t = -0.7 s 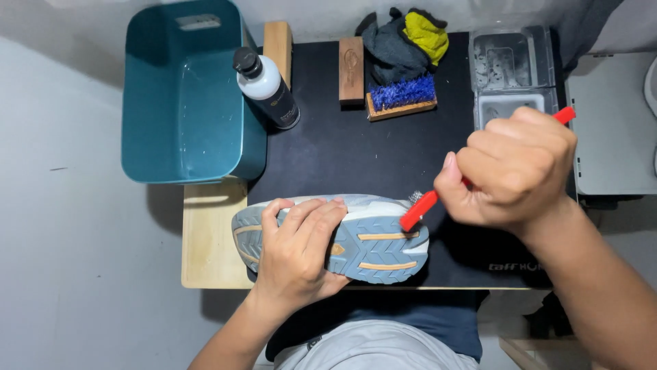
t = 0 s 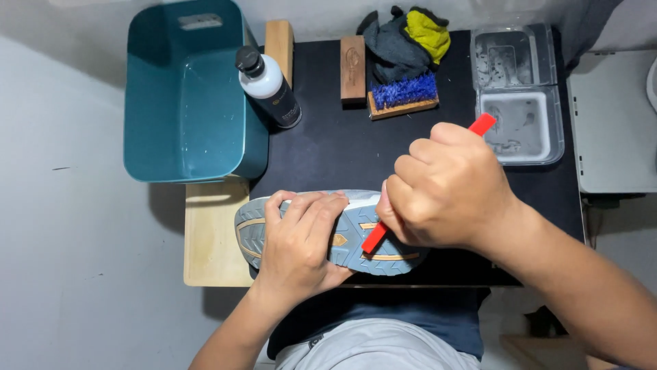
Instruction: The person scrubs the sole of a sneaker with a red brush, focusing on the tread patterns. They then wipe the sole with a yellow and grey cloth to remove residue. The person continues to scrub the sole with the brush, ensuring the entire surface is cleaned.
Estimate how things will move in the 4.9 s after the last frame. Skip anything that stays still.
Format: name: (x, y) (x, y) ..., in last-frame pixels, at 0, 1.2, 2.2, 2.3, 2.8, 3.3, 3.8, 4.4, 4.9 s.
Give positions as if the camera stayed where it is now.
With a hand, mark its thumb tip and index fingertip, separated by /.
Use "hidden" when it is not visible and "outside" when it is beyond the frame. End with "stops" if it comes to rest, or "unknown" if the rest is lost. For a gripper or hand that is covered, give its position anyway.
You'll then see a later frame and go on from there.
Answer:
red cleaning brush: (378, 234) (378, 221) (376, 245) (378, 255) (451, 199) (471, 209) (503, 244) (513, 231) (514, 209)
grey sneaker with blue and orange sole: (334, 233) (334, 229) (335, 228) (336, 230) (341, 231) (345, 229) stops
left hand: (356, 246)/(344, 205) (369, 244)/(344, 200) (350, 244)/(345, 196) (363, 246)/(346, 197) (379, 247)/(348, 197) (381, 247)/(351, 196) (384, 245)/(352, 192) (382, 241)/(356, 192) (385, 248)/(356, 198)
right hand: (379, 187)/(417, 210) (376, 183)/(413, 204) (381, 199)/(419, 216) (387, 199)/(422, 215) (481, 148)/(512, 184) (506, 170)/(527, 217) (535, 203)/(562, 251) (539, 196)/(565, 250) (536, 218)/(533, 215)

